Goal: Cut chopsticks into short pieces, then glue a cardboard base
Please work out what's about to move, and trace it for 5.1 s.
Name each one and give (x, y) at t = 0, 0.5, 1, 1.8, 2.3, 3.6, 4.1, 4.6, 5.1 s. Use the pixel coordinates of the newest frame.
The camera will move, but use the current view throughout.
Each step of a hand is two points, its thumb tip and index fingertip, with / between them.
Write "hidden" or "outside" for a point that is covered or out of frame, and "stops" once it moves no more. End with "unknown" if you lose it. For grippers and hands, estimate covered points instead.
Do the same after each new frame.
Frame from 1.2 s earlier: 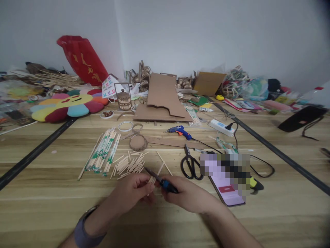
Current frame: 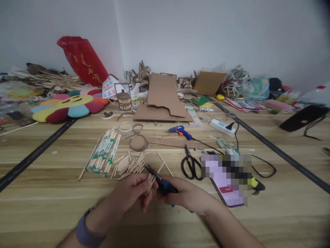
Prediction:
blue-handled pliers: (162, 183) (162, 182) (162, 183) (166, 172) (158, 178) (162, 176) (159, 179) (170, 167) (168, 167)
small bunch of short chopstick pieces: (150, 181) (151, 181) (151, 179) (154, 181) hidden (151, 181) (150, 182) (139, 165) hidden
left hand: (157, 179)/(156, 190) (156, 178)/(155, 190) (155, 178)/(155, 191) (152, 185)/(152, 193) (143, 188)/(148, 190) (159, 178)/(158, 185) (158, 176)/(157, 184) (137, 164)/(137, 174) (137, 158)/(141, 157)
right hand: (166, 204)/(158, 194) (166, 202)/(158, 194) (166, 201)/(158, 195) (165, 178)/(160, 169) (162, 184)/(159, 181) (158, 185)/(156, 173) (152, 192)/(153, 176) (174, 174)/(170, 168) (171, 176)/(167, 170)

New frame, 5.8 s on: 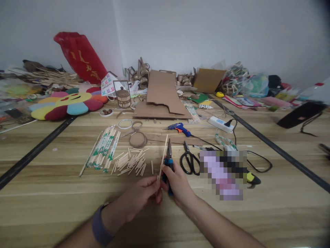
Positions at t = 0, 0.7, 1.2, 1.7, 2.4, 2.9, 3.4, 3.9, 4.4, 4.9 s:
blue-handled pliers: (169, 163) (161, 169) (164, 167) (153, 177) (164, 169) (163, 172) (162, 175) (161, 176) (160, 177) (159, 178)
long wooden chopstick: (163, 163) (143, 150) (128, 144) (134, 140) (142, 140) (150, 149) (157, 154) stops
left hand: (163, 181)/(164, 192) (154, 168)/(156, 173) (145, 160)/(148, 168) (148, 163)/(148, 171) (149, 163)/(150, 166) (153, 169)/(152, 175) (157, 175)/(157, 183) (156, 177)/(159, 186) (156, 178)/(156, 186) (154, 178)/(153, 185)
right hand: (160, 165)/(162, 164) (152, 181)/(155, 164) (150, 178)/(158, 168) (153, 195)/(148, 185) (170, 184)/(159, 172) (172, 189)/(162, 181) (171, 193)/(160, 186) (170, 195)/(158, 185) (170, 193)/(160, 188) (168, 192)/(159, 189)

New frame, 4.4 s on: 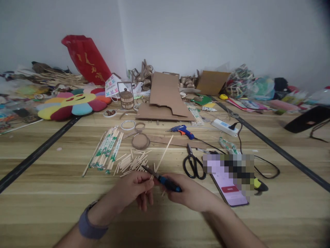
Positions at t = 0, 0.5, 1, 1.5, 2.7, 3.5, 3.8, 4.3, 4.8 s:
blue-handled pliers: (163, 180) (162, 181) (163, 179) (162, 179) (173, 175) (163, 174) (161, 176) (172, 174) (165, 183)
long wooden chopstick: (162, 158) (162, 157) (163, 156) (162, 157) (170, 158) (180, 165) (181, 166) (178, 164) (173, 166)
left hand: (159, 181)/(159, 189) (158, 181)/(155, 188) (159, 178)/(159, 189) (159, 178)/(157, 187) (152, 176)/(152, 185) (149, 181)/(155, 179) (149, 182)/(152, 184) (158, 173)/(156, 183) (163, 186)/(162, 203)
right hand: (173, 197)/(163, 191) (171, 196)/(161, 192) (173, 199)/(159, 188) (173, 198)/(158, 188) (172, 176)/(165, 170) (166, 179)/(164, 174) (165, 179)/(163, 175) (167, 179)/(163, 174) (167, 193)/(154, 173)

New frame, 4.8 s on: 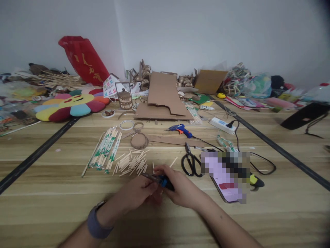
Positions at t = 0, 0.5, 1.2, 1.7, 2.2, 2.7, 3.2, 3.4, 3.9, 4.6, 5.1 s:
blue-handled pliers: (163, 181) (164, 173) (161, 174) (169, 175) (166, 179) stops
long wooden chopstick: (171, 165) (154, 154) (152, 156) (149, 156) (161, 163) (163, 165) stops
left hand: (162, 184)/(161, 201) (156, 169)/(155, 177) (156, 172)/(156, 175) (151, 165)/(152, 171) (159, 178)/(160, 188) (161, 179)/(161, 190) (161, 179)/(161, 191) (162, 179)/(160, 191) (159, 178)/(158, 190) stops
right hand: (165, 190)/(153, 172) (155, 184)/(155, 160) (154, 183)/(155, 166) (170, 187)/(168, 187) (168, 194)/(162, 191) (170, 195)/(165, 192) (171, 196)/(166, 191) (169, 193)/(166, 192) (165, 188)/(160, 189) (168, 195)/(163, 191) (169, 196)/(163, 191)

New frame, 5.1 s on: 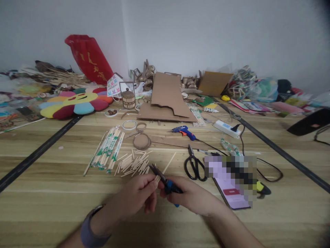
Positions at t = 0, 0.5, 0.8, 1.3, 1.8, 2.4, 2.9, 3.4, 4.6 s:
blue-handled pliers: (168, 184) (167, 184) (166, 178) (169, 174) (166, 175) (171, 179) (165, 182) (171, 175) (165, 181)
long wooden chopstick: (167, 167) (168, 166) (164, 158) (161, 176) (180, 168) (161, 188) (160, 181) (159, 174) (155, 162)
left hand: (163, 179)/(160, 194) (162, 179)/(157, 194) (155, 170)/(155, 182) (158, 180)/(160, 184) (153, 183)/(157, 183) (158, 174)/(156, 185) (164, 184)/(162, 197) (163, 177)/(160, 187) (158, 170)/(158, 178)
right hand: (172, 200)/(165, 195) (166, 192)/(162, 192) (164, 188)/(162, 188) (169, 178)/(164, 174) (165, 179)/(164, 178) (165, 185)/(160, 178) (164, 189)/(157, 172) (164, 182)/(159, 165) (159, 182)/(158, 184)

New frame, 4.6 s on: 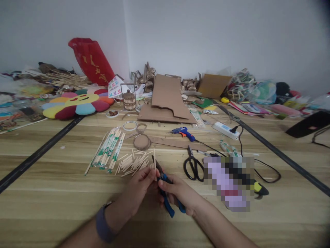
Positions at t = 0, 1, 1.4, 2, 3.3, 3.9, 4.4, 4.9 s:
blue-handled pliers: (164, 180) (172, 174) (170, 176) (167, 178) (164, 178) (163, 179) (164, 178) (164, 173)
long wooden chopstick: (155, 162) (149, 160) (155, 173) (159, 170) (158, 168) (158, 169) (159, 168) (150, 153)
left hand: (158, 170)/(157, 178) (153, 165)/(153, 171) (160, 173)/(156, 180) (162, 177)/(160, 184) (158, 174)/(154, 185) (156, 172)/(154, 185) (156, 171)/(155, 183) (149, 161)/(150, 170)
right hand: (159, 181)/(157, 184) (177, 189)/(166, 178) (178, 192)/(163, 180) (175, 195)/(163, 186) (171, 196)/(162, 189) (171, 198)/(160, 189) (171, 196)/(161, 188) (162, 186)/(159, 175)

